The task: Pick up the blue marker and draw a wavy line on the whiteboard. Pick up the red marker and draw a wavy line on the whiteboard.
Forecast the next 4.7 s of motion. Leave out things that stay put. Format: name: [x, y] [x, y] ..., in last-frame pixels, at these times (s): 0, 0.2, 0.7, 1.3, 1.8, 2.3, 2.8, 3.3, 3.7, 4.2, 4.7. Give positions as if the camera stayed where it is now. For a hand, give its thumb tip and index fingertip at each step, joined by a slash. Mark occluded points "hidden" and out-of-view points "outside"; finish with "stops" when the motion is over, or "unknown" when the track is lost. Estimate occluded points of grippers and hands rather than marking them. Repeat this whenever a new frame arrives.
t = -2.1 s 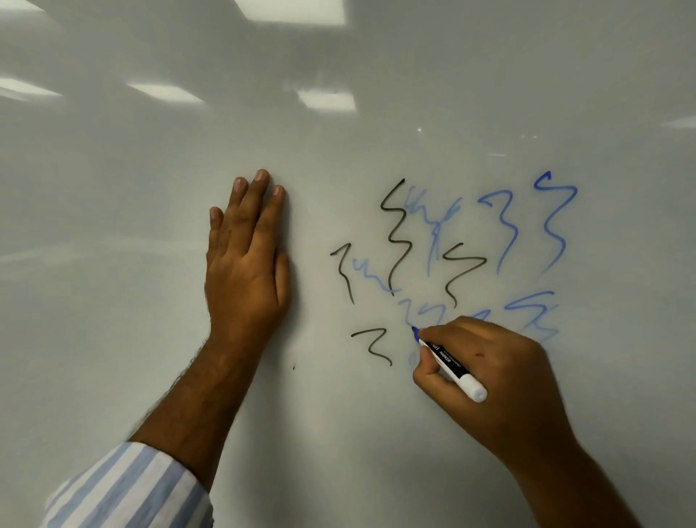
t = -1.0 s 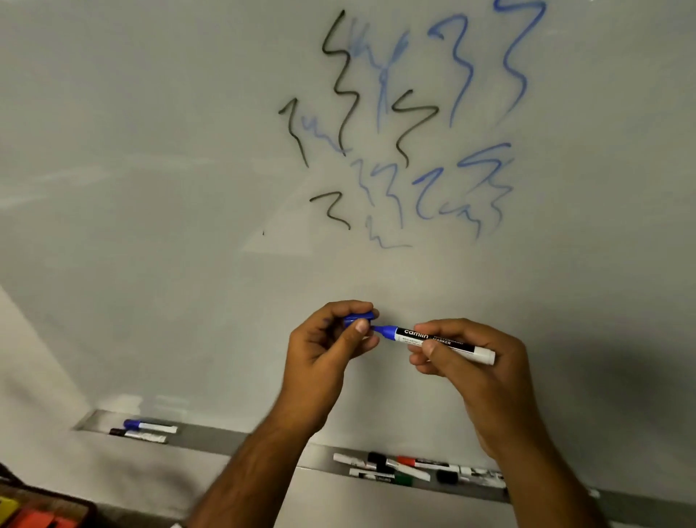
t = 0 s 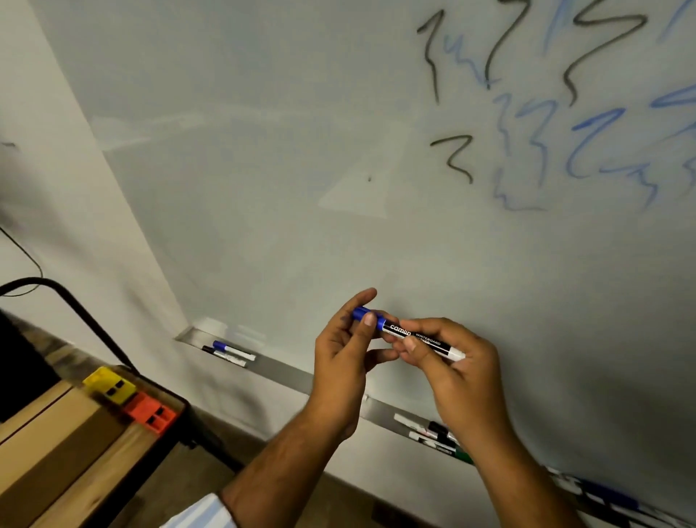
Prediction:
blue marker with black label: [409, 334] [350, 323] [250, 316] [239, 349] stops
red marker: [482, 446] [482, 446] [482, 446] [482, 446] [482, 446] [482, 446] [482, 446] [482, 446] [482, 446] [513, 460] [535, 470]
left hand: [364, 314]/[371, 292] [309, 303]/[316, 284] [218, 302]/[217, 291] [207, 426]/[212, 419] [218, 417]/[224, 411] [274, 385]/[280, 383] [375, 422]/[378, 417] [463, 447]/[462, 442] [460, 461]/[457, 451] [505, 452]/[507, 442] [528, 472]/[504, 454]
right hand: [405, 340]/[398, 328] [340, 326]/[333, 314] [271, 326]/[263, 312] [252, 356]/[253, 352] [252, 369]/[258, 358] [292, 371]/[298, 367] [408, 435]/[414, 428] [508, 466]/[503, 456] [501, 458]/[495, 449] [529, 462]/[523, 452] [549, 473]/[544, 466]

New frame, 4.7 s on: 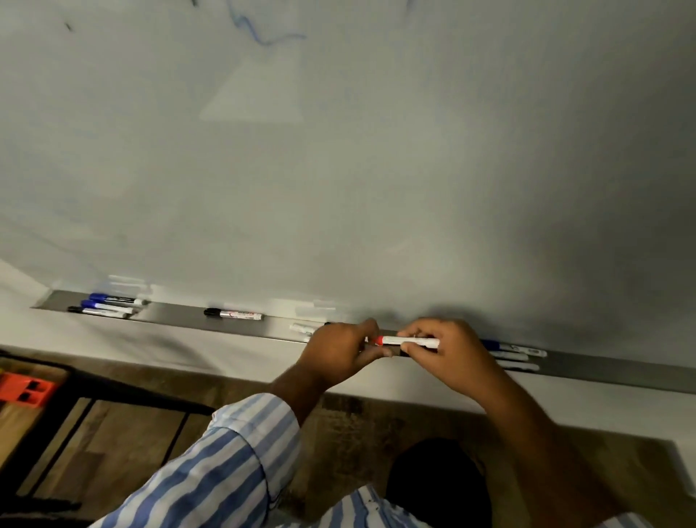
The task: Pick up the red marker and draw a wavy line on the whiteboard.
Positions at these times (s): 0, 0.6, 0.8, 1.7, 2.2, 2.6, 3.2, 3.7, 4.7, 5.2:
red marker: [409, 342] [423, 188] [394, 49] hidden outside outside outside outside [164, 110] [424, 321]
left hand: [391, 347]/[374, 337] [222, 164]/[254, 151] outside unknown
right hand: [406, 344]/[401, 339] [398, 181]/[366, 154] outside unknown

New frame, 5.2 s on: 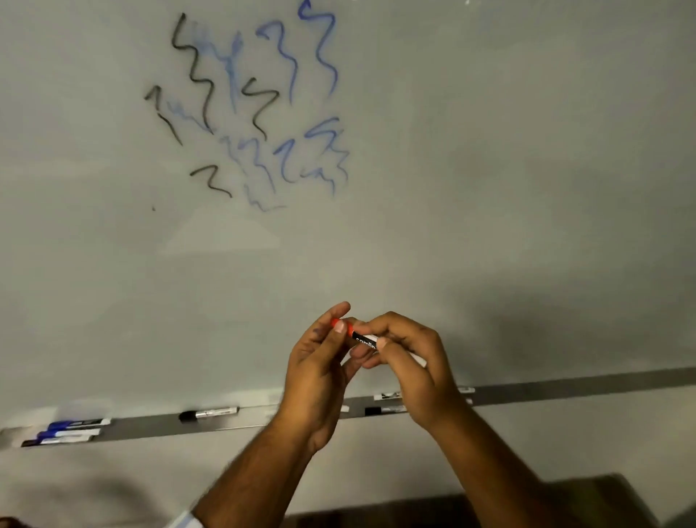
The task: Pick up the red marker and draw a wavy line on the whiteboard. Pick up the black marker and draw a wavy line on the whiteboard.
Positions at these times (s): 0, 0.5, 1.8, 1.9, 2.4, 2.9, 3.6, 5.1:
red marker: [373, 343] [432, 445] hidden hidden hidden hidden hidden hidden
white marker with black cap: [326, 410] [326, 410] [326, 410] [326, 410] [326, 410] [326, 411] [328, 397] [301, 301]
left hand: [344, 326]/[351, 308] [402, 434]/[398, 427] [427, 513]/[428, 508] [418, 501]/[418, 496] [345, 445]/[346, 441] [304, 410]/[309, 400] [317, 403]/[318, 396] [223, 292]/[239, 283]
right hand: [382, 336]/[359, 330] [460, 465]/[456, 453] [456, 520]/[456, 520] [441, 506]/[441, 503] [368, 438]/[368, 433] [338, 414]/[348, 405] [342, 379]/[342, 379] [299, 293]/[286, 285]

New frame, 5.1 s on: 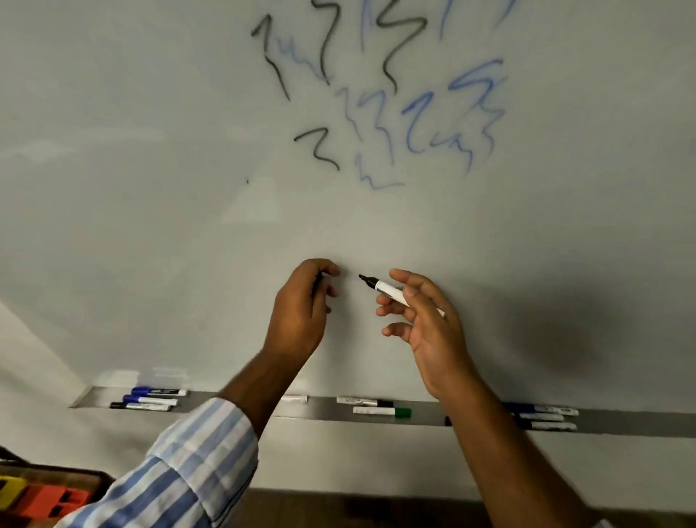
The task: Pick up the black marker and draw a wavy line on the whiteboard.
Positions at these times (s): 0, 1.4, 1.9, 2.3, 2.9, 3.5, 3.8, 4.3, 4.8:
white marker with black cap: [400, 295] outside outside outside [244, 41] [264, 132] [290, 147] [326, 160] [323, 146]
left hand: [313, 278]/[331, 270] outside outside outside outside outside outside outside outside
right hand: [405, 289]/[390, 277] outside outside outside [221, 19]/[221, 0] [248, 105]/[245, 98] [272, 130]/[275, 130] [307, 135]/[316, 129] [301, 131]/[300, 117]

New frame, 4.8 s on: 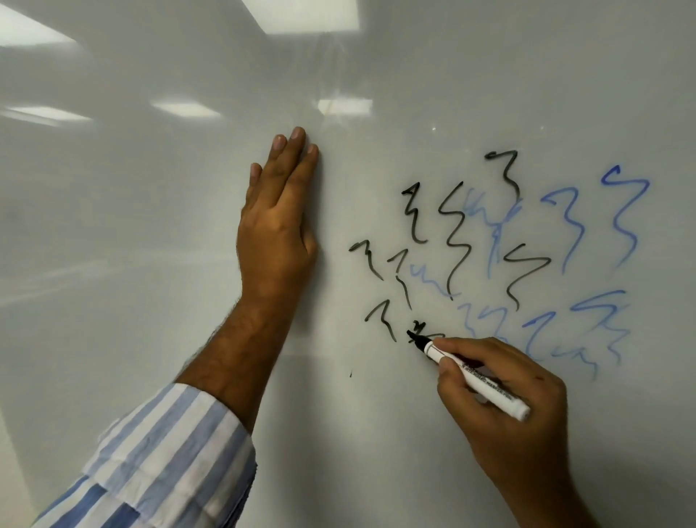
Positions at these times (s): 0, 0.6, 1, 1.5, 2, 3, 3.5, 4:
white marker with black cap: [470, 376] [418, 380] [370, 452] [343, 511] [364, 494] outside outside outside
left hand: [283, 205]/[300, 155] [308, 333]/[297, 303] [254, 422]/[254, 381] [255, 479]/[263, 443] [313, 459]/[326, 446] outside outside outside
right hand: [448, 360]/[445, 345] [407, 389]/[401, 369] [351, 460]/[340, 450] [328, 516]/[319, 506] [350, 502]/[346, 490] outside outside outside

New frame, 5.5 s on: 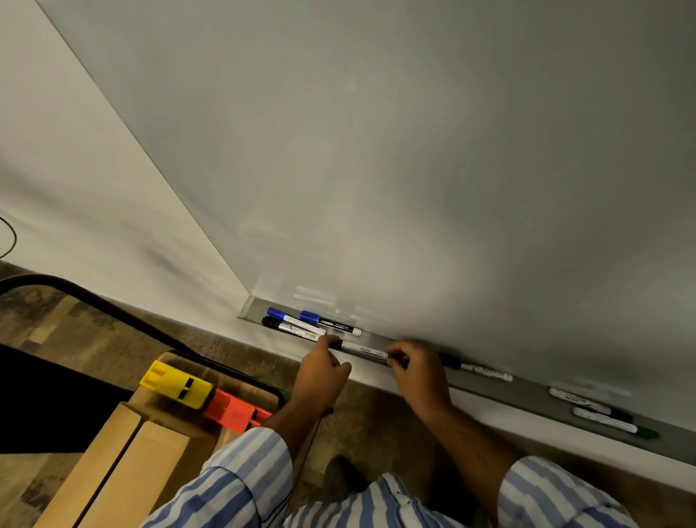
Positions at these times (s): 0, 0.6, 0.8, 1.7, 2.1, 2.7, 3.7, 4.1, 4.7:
black marker with red-lettered silver label: [476, 369] [476, 369] [476, 369] [496, 379] [532, 394] [592, 420] hidden hidden hidden
left hand: [345, 364]/[336, 336] [422, 373]/[417, 351] [453, 379]/[446, 354] [489, 388]/[474, 367] [539, 406]/[529, 393] [604, 448]/[605, 435] unknown
right hand: [387, 361]/[387, 352] [453, 382]/[458, 367] [496, 392]/[500, 381] [540, 402]/[538, 382] [588, 407]/[590, 404] [599, 431]/[590, 429] unknown

